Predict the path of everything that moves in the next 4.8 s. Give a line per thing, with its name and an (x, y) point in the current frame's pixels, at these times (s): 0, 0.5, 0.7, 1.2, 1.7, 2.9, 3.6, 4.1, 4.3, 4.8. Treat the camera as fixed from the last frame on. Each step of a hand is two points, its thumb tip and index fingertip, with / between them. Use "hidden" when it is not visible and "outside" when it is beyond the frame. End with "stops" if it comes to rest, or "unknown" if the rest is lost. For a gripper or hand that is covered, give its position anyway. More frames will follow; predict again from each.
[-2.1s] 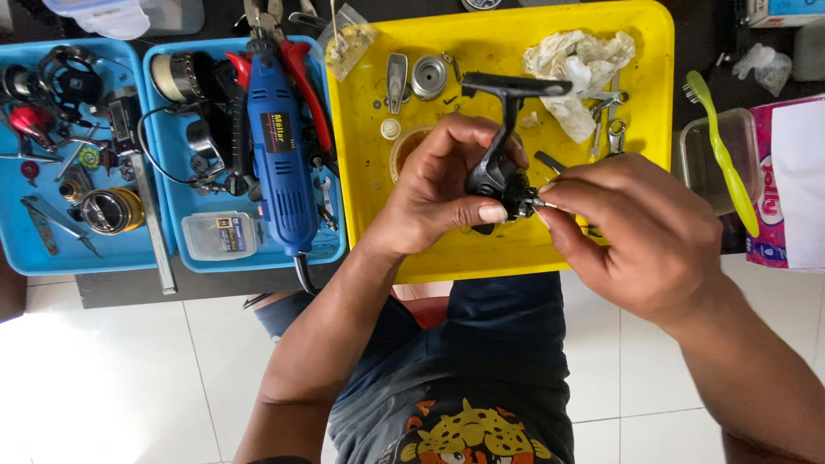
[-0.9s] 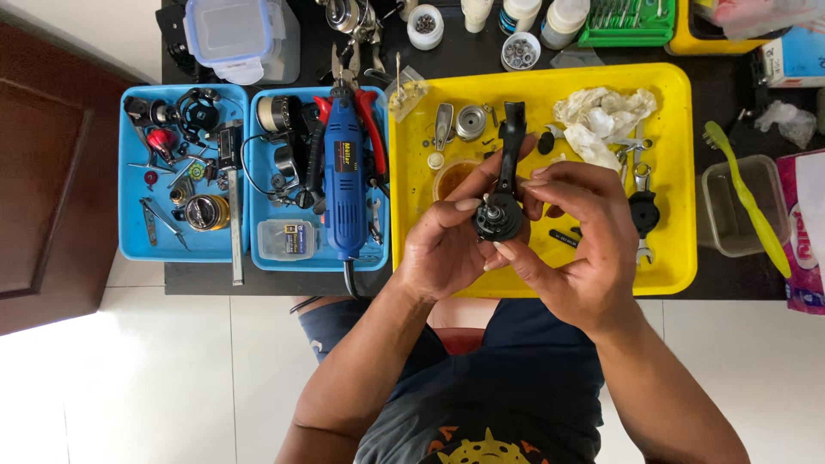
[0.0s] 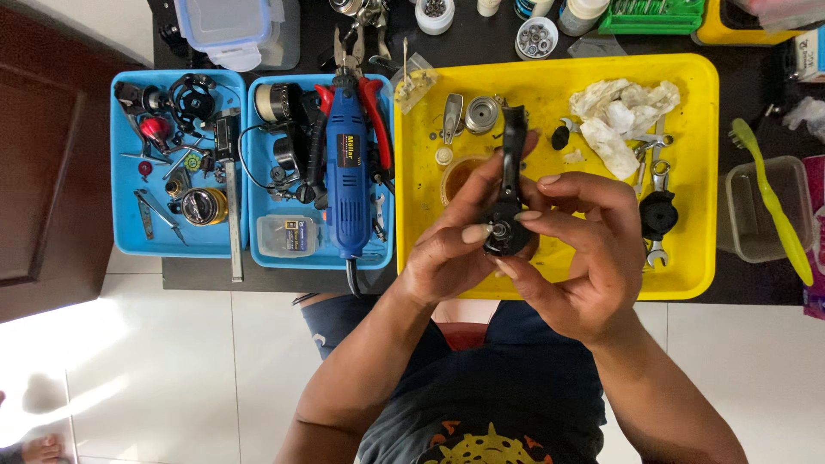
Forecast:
black fishing reel body: (507, 219) (519, 240) (519, 241) (521, 249) (516, 237) (511, 241) (523, 264) (523, 251) stops
left hand: (479, 231)/(527, 142) (493, 228)/(543, 174) (494, 235)/(542, 179) (491, 247)/(551, 185) (489, 243)/(545, 163) (491, 260)/(518, 173) (493, 260)/(545, 203) (496, 246)/(545, 195) stops
right hand: (507, 255)/(531, 215) (518, 277)/(534, 243) (515, 280)/(529, 252) (509, 287)/(527, 232) (512, 280)/(526, 233) (521, 284)/(523, 230) (514, 303)/(515, 239) (519, 293)/(524, 230) (517, 291)/(530, 233) (515, 288)/(528, 219)

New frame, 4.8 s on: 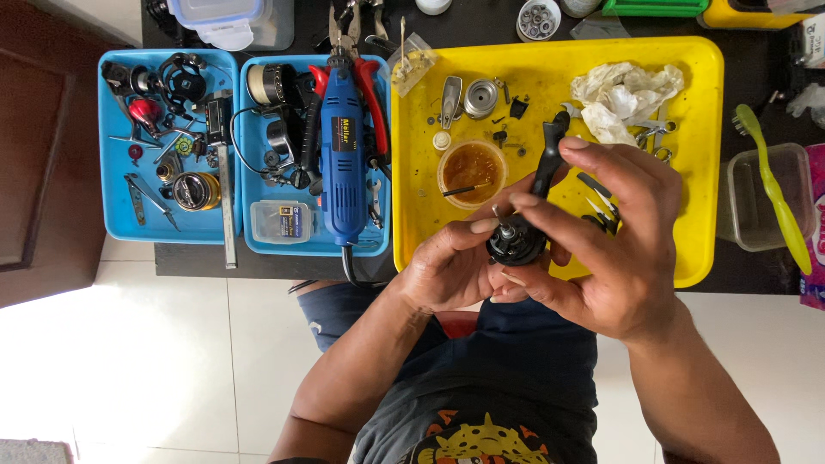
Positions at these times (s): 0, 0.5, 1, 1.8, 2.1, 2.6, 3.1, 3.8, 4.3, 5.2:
black fishing reel body: (520, 232) (515, 239) (514, 236) (515, 232) (507, 218) (504, 224) (506, 233) (505, 246) (501, 245) (495, 242)
left hand: (490, 229)/(546, 179) (481, 228)/(521, 215) (484, 223)/(540, 185) (488, 231)/(540, 175) (491, 230)/(511, 150) (510, 266)/(513, 161) (508, 274)/(519, 172) (475, 286)/(539, 197) (476, 274)/(534, 180) (486, 286)/(517, 171)
right hand: (512, 275)/(526, 203) (502, 279)/(514, 212) (500, 271)/(519, 217) (512, 268)/(531, 216) (518, 256)/(535, 210) (522, 267)/(526, 229) (528, 280)/(535, 229) (491, 296)/(488, 240) (496, 295)/(511, 237) (510, 285)/(500, 243)

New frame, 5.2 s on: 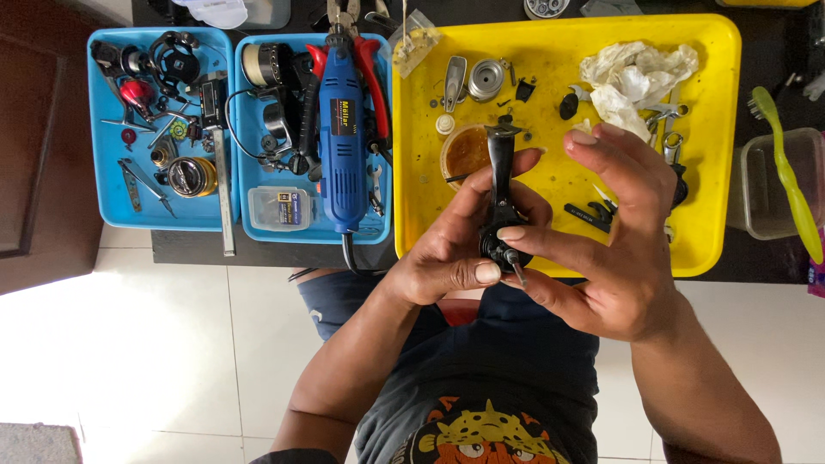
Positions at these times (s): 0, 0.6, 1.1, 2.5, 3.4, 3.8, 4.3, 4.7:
black fishing reel body: (503, 229) (509, 231) (513, 232) (512, 230) (510, 228) (509, 229) (514, 224) (512, 213)
left hand: (494, 276)/(527, 156) (494, 244)/(530, 158) (501, 239)/(536, 160) (497, 244)/(538, 158) (494, 244)/(541, 162) (495, 252)/(543, 159) (498, 231)/(528, 148) (492, 214)/(529, 150)
right hand: (518, 274)/(509, 231) (525, 276)/(519, 225) (524, 269)/(525, 229) (523, 275)/(546, 230) (534, 267)/(516, 227) (534, 268)/(524, 229) (534, 258)/(521, 216) (525, 248)/(517, 200)

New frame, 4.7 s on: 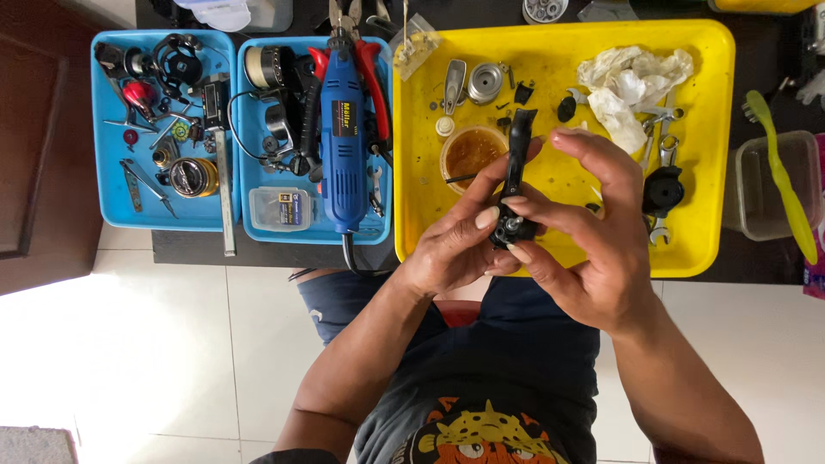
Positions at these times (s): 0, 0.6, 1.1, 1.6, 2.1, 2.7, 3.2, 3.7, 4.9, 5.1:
black fishing reel body: (513, 213) (511, 215) (487, 211) (461, 210) (464, 214) (464, 231) (473, 234) (463, 201) (404, 186) (403, 186)
crumpled white tissue: (629, 86) (629, 86) (629, 86) (624, 82) (521, 179) (497, 217) (507, 231) (613, 161) (637, 78) (637, 78)
left hand: (493, 213)/(529, 151) (490, 219)/(525, 159) (474, 213)/(493, 154) (440, 199)/(488, 155) (479, 214)/(493, 170) (488, 211)/(491, 209) (495, 230)/(491, 220) (440, 190)/(469, 162) (381, 186)/(406, 141) (383, 187)/(410, 141)
right hand: (526, 246)/(518, 200) (515, 247)/(522, 214) (496, 240)/(487, 198) (613, 116)/(642, 61) (536, 196)/(540, 202) (502, 239)/(509, 220) (491, 258)/(500, 214) (628, 144)/(628, 147) (776, 126)/outside (783, 134)/outside

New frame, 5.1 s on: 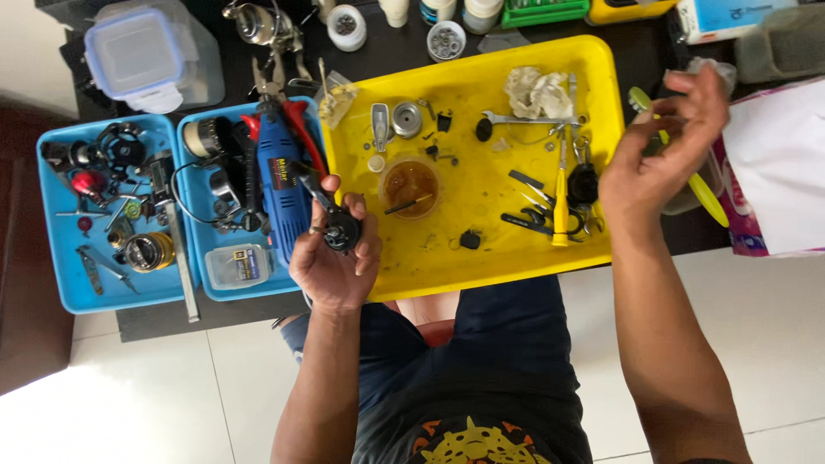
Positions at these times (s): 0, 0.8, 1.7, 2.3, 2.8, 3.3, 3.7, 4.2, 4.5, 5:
black fishing reel body: (336, 226) (364, 217) (392, 226) (395, 226) (393, 230) (405, 233) (390, 231) (400, 236) (399, 240) (403, 231)
black reel rotor: (583, 184) (598, 164) (452, 188) (416, 219) (414, 227) (428, 235) (421, 237) (420, 243) (435, 240) (436, 238)
left hand: (316, 230)/(335, 184) (357, 240)/(357, 178) (408, 246)/(382, 178) (409, 246)/(388, 181) (415, 257)/(381, 191) (421, 260)/(396, 195) (395, 258)/(384, 194) (414, 266)/(392, 196) (423, 267)/(401, 202) (423, 258)/(404, 195)
right hand: (652, 124)/(706, 76) (601, 198)/(602, 133) (477, 213)/(460, 157) (447, 248)/(423, 194) (432, 254)/(423, 200) (419, 210)/(447, 242) (464, 236)/(426, 185) (433, 259)/(438, 223) (451, 246)/(451, 237) (464, 204)/(474, 246)

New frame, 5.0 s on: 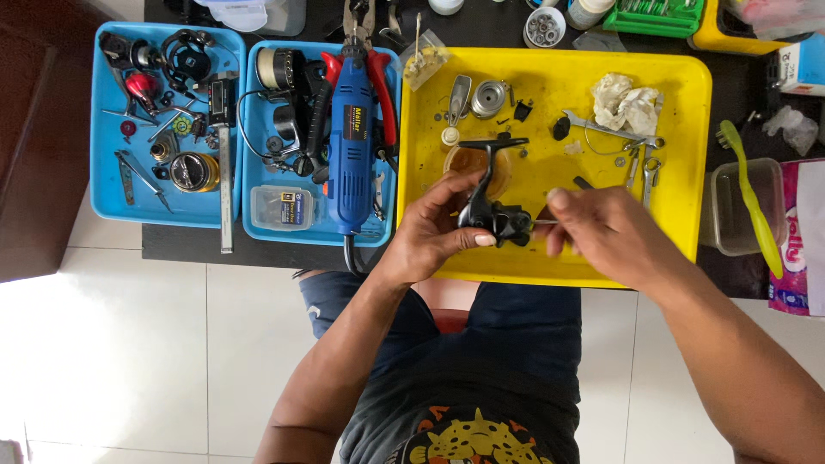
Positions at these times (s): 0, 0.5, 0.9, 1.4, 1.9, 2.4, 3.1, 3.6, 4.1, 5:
black fishing reel body: (477, 210) (474, 212) (476, 210) (481, 202) (474, 211) (478, 208) (465, 196) (497, 203) (494, 204) (485, 206)
black reel rotor: (512, 224) (508, 225) (513, 221) (514, 215) (510, 215) (534, 202) (584, 206) (590, 198) stops
left hand: (492, 241)/(486, 174) (482, 238)/(483, 184) (490, 241)/(484, 182) (497, 233)/(484, 154) (503, 249)/(494, 189) (494, 232)/(480, 199) (449, 196)/(463, 168) (481, 205)/(491, 173) (481, 210)/(488, 179) (474, 215)/(476, 183)
right hand: (555, 196)/(544, 241) (511, 249)/(515, 203) (513, 230)/(519, 215) (521, 191)/(522, 232) (515, 194)/(517, 228) (533, 201)/(549, 216) (559, 205)/(608, 187) (509, 238)/(526, 194) (515, 238)/(525, 198) (512, 232)/(514, 194)

